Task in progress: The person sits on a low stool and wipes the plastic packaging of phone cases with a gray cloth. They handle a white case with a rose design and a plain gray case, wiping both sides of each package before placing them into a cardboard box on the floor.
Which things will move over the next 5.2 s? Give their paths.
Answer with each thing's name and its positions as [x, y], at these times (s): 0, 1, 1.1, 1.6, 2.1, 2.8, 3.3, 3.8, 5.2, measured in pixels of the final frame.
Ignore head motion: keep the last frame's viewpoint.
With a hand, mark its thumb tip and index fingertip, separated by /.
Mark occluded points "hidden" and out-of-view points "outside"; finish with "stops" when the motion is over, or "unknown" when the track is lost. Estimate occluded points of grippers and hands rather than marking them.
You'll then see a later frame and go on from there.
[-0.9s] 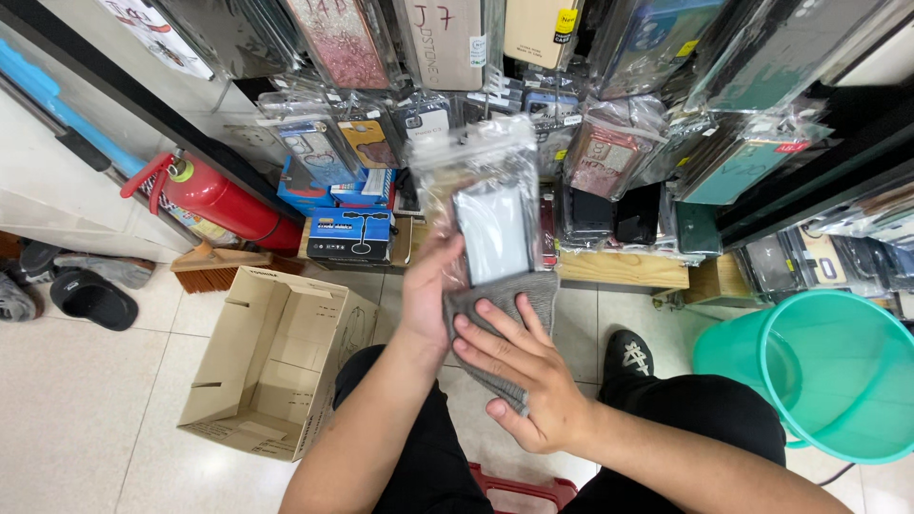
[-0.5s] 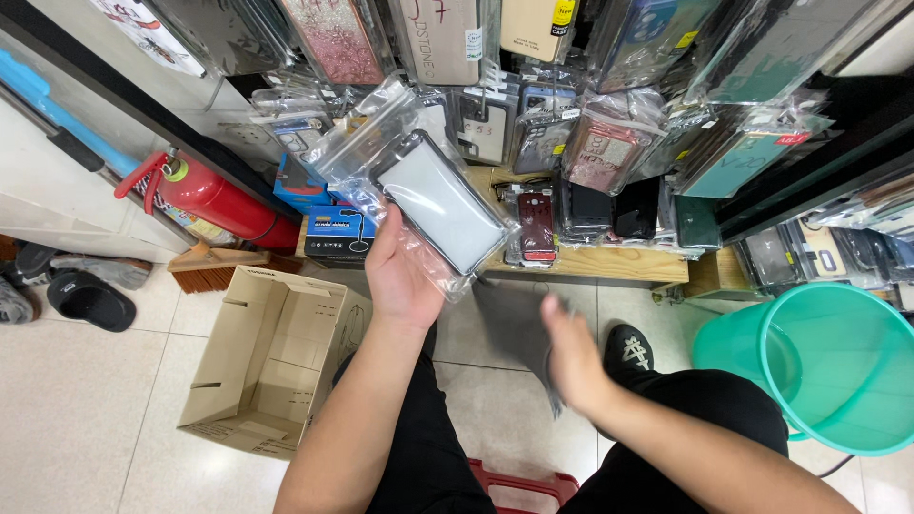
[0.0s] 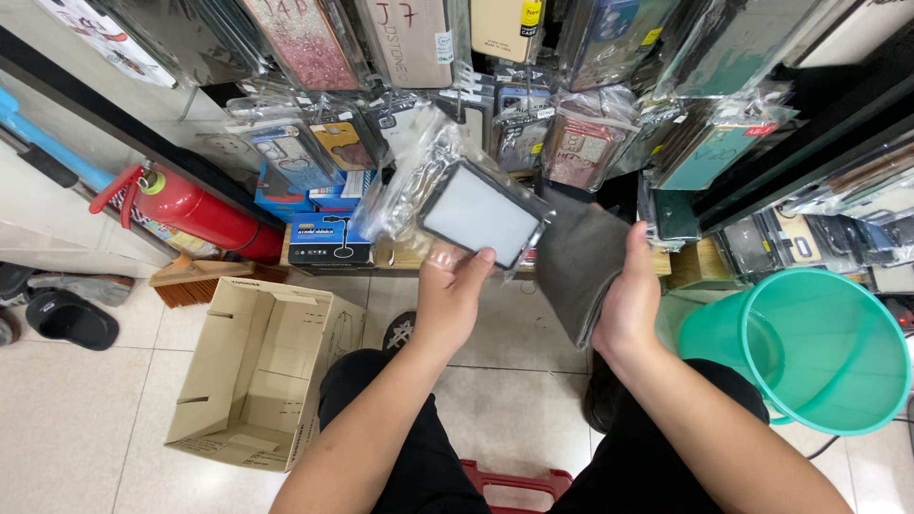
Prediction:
white rose phone case in plastic packaging: [464, 207] [437, 198] [430, 195] [481, 220] [474, 234] [540, 308] [314, 274] [255, 403] [322, 405]
gray cloth: [577, 264] [487, 354] [481, 350] [552, 301] [480, 311] [590, 229] [614, 231] [579, 280] [575, 298]
left hand: [495, 249]/[486, 225] [465, 245]/[459, 241] [461, 246]/[453, 243] [500, 251]/[426, 209] [430, 248]/[490, 235] [536, 350]/[538, 262] [325, 311]/[297, 273] [248, 426]/[238, 403] [324, 417]/[327, 420]
right hand: [638, 212]/[595, 206] [478, 292]/[457, 311] [478, 293]/[487, 324] [541, 294]/[522, 260] [467, 395]/[443, 324] [609, 203]/[594, 203] [668, 200]/[632, 190] [617, 266]/[605, 235] [597, 277]/[609, 251]

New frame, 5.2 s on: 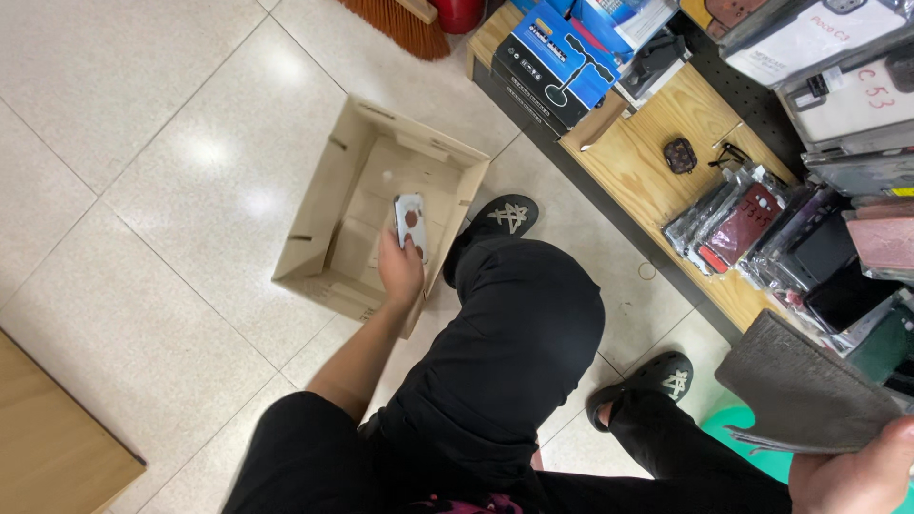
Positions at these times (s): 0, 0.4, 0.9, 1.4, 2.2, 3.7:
white rose phone case in plastic packaging: [410, 226] [432, 265] [378, 183] [366, 208] [359, 213] hidden
gray cloth: [800, 388] [790, 396] [790, 400] [759, 383] [754, 375] outside
open cardboard box: [383, 214] [383, 222] [366, 158] [366, 158] [351, 163] [467, 145]
left hand: [405, 238]/[405, 241] [449, 302]/[432, 293] [400, 213]/[385, 195] [381, 239]/[382, 230] [393, 242]/[392, 238] [511, 192]/[512, 188]
right hand: [908, 425]/[883, 378] outside/[887, 409] [911, 433]/[875, 402] [876, 397]/[844, 388] [868, 393]/[833, 369] outside

